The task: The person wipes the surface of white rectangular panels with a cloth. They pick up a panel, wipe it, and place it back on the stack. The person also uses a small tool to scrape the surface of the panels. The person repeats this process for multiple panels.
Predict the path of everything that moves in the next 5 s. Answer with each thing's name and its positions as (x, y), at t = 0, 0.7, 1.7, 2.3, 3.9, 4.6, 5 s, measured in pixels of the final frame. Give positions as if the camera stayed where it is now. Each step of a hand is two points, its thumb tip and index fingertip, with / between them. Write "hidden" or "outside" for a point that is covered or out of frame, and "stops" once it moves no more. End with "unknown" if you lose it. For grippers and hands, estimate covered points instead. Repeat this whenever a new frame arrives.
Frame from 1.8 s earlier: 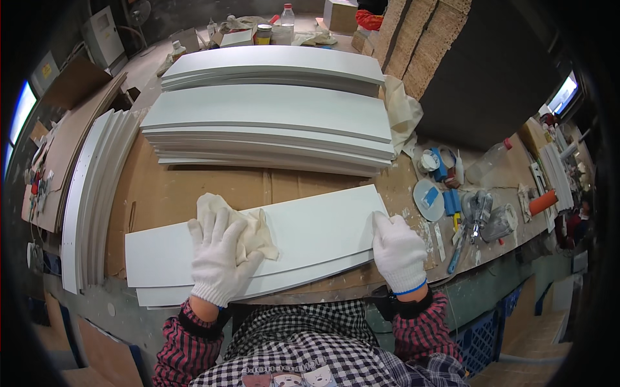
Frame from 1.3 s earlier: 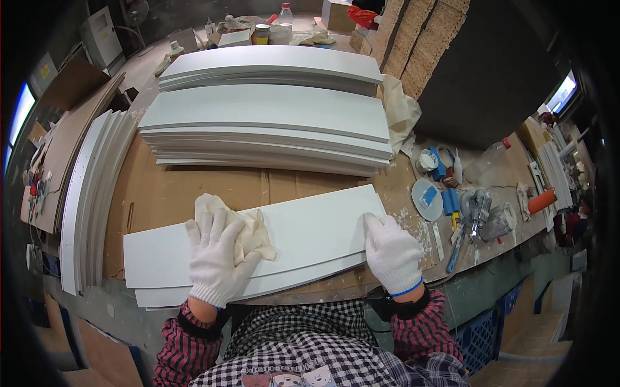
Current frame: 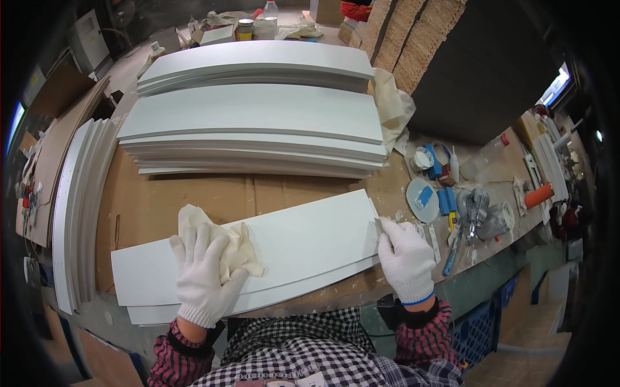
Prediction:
small metal scraper blade: (378, 225) (373, 224) (382, 221) (371, 226) (361, 229) (366, 226) (370, 228)
right hand: (384, 236)/(384, 220) (379, 239)/(376, 222) (384, 234)/(383, 219) (378, 238)/(377, 223) (369, 244)/(367, 230) (373, 239)/(370, 224) (380, 238)/(378, 223)

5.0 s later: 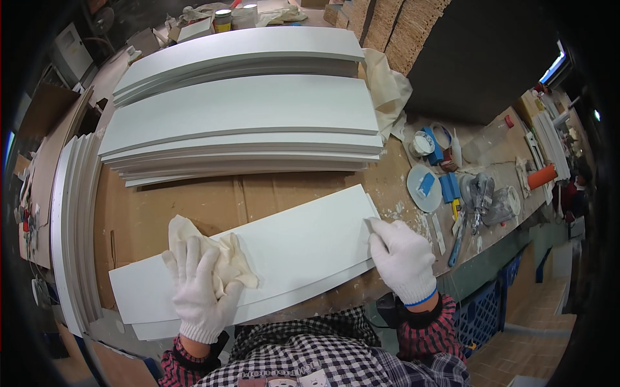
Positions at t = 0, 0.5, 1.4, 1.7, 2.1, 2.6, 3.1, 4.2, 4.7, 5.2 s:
cream wiping cloth: (216, 253) (216, 253) (276, 248) (351, 201) (184, 287) (370, 201) (241, 307) (127, 308) (241, 253) (372, 183)
white panel with drilled holes: (251, 257) (252, 258) (246, 264) (225, 266) (239, 252) (225, 264) (218, 270) (217, 275) (203, 284) (233, 301)
small metal scraper blade: (369, 225) (390, 214) (402, 257) stops
left hand: (227, 284)/(211, 251) (228, 284)/(212, 250) (243, 316)/(235, 269) (140, 282)/(114, 265) (144, 287)/(117, 269) (140, 298)/(117, 282) (148, 321)/(133, 304) (174, 327)/(147, 316) (161, 328)/(142, 323) (180, 360)/(158, 359)
right hand: (381, 235)/(378, 220) (391, 228)/(390, 214) (297, 278)/(295, 242) (337, 224)/(354, 197) (197, 317)/(200, 301) (356, 224)/(369, 208) (244, 308)/(238, 290) (156, 331)/(141, 323) (323, 202)/(316, 178) (386, 188)/(381, 160)

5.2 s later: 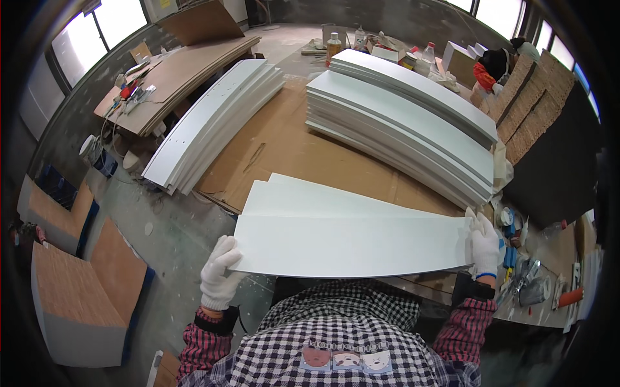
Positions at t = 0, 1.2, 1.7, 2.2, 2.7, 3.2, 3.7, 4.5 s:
cream wiping cloth: (469, 224) (298, 251) (310, 223) (326, 226) (197, 246) (322, 257) (444, 229) (476, 226)
white panel with drilled holes: (354, 246) (346, 250) (344, 237) (333, 236) (328, 238) (319, 248) (353, 237) (357, 236)
left hand: (251, 271)/(238, 254) (218, 254)/(230, 245) (228, 243)/(224, 231) (346, 259)/(344, 227) (194, 249)/(192, 240) (327, 271)/(335, 254) (213, 246)/(210, 235) (218, 248)/(226, 242)
right hand: (476, 231)/(480, 212) (334, 268)/(310, 254) (313, 273)/(316, 232) (369, 224)/(379, 194) (364, 221)/(374, 196) (326, 268)/(323, 235) (438, 233)/(445, 219) (503, 240)/(503, 241)

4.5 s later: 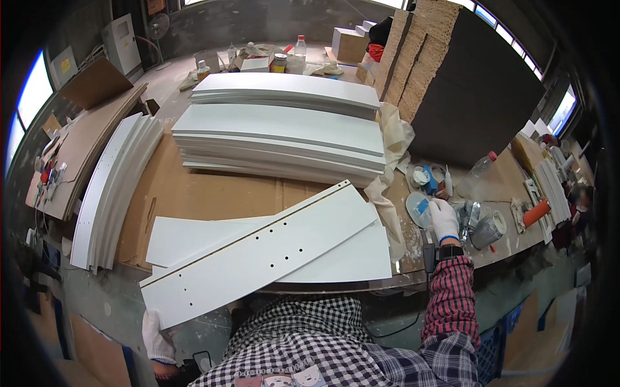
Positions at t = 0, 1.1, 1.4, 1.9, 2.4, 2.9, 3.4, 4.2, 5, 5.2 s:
white panel with drilled holes: (269, 253) (234, 258) (249, 248) (257, 241) (241, 248) (244, 260) (261, 256) (103, 202) (95, 186) (99, 180)
blue sanding block: hidden (139, 310) (130, 340) (124, 331) (123, 320) (215, 252) (408, 222) (376, 225) (372, 228) (379, 227)
left hand: (149, 308)/(156, 301) (199, 299)/(207, 288) (213, 300)/(215, 288) (219, 292)/(227, 286) (199, 299)/(196, 283) (145, 321)/(172, 303) (152, 308)/(168, 298) (94, 330)/(100, 321) (75, 264)/(85, 258) (77, 261)/(87, 254)
right hand: (426, 201)/(429, 201) (188, 292)/(179, 282) (162, 327)/(154, 316) (157, 318)/(150, 306) (158, 313)/(156, 301) (243, 255)/(248, 243) (402, 226)/(402, 225) (373, 228)/(374, 225) (368, 231)/(369, 229) (375, 230)/(376, 224)

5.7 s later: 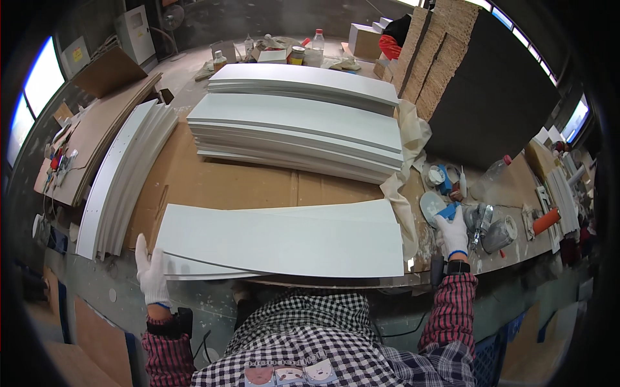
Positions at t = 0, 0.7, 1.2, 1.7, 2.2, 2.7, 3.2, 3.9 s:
cream wiping cloth: (400, 205) (406, 205) (344, 213) (273, 242) (273, 239) (302, 236) stops
small metal scraper blade: (411, 263) (411, 263) (411, 263) (409, 255) (407, 248) (401, 263) (395, 267) (390, 272)
left hand: (155, 249)/(141, 236) (179, 244)/(160, 226) (176, 250)/(159, 233) (281, 281)/(276, 244) (279, 278)/(277, 245) (303, 277)/(308, 241) stops
right hand: (438, 218)/(458, 205) (414, 214)/(415, 205) (346, 251)/(351, 242) (380, 244)/(380, 234) (405, 257)/(413, 255) (409, 278)/(409, 261) (399, 285)/(399, 267) (392, 291)/(393, 273)

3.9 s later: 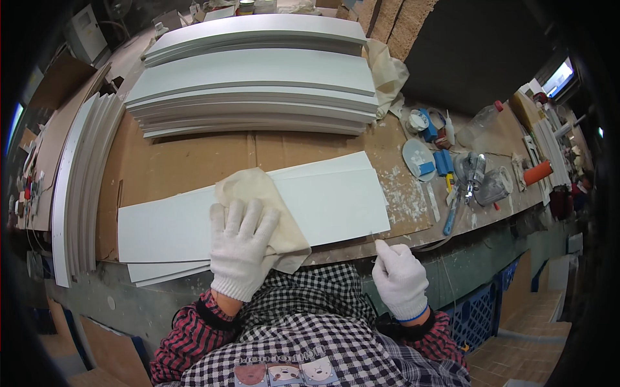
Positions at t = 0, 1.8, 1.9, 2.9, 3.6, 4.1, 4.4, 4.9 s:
small metal scraper blade: (376, 239) (369, 209) (368, 209) (377, 205) (371, 207) (380, 191) (372, 190) (365, 188)
right hand: (380, 260)/(379, 241) (388, 222)/(383, 213) (388, 222)/(383, 213) (386, 221)/(386, 212) (382, 228)/(382, 219) (384, 213)/(384, 197) (384, 203)/(382, 189) (380, 200)/(376, 188)

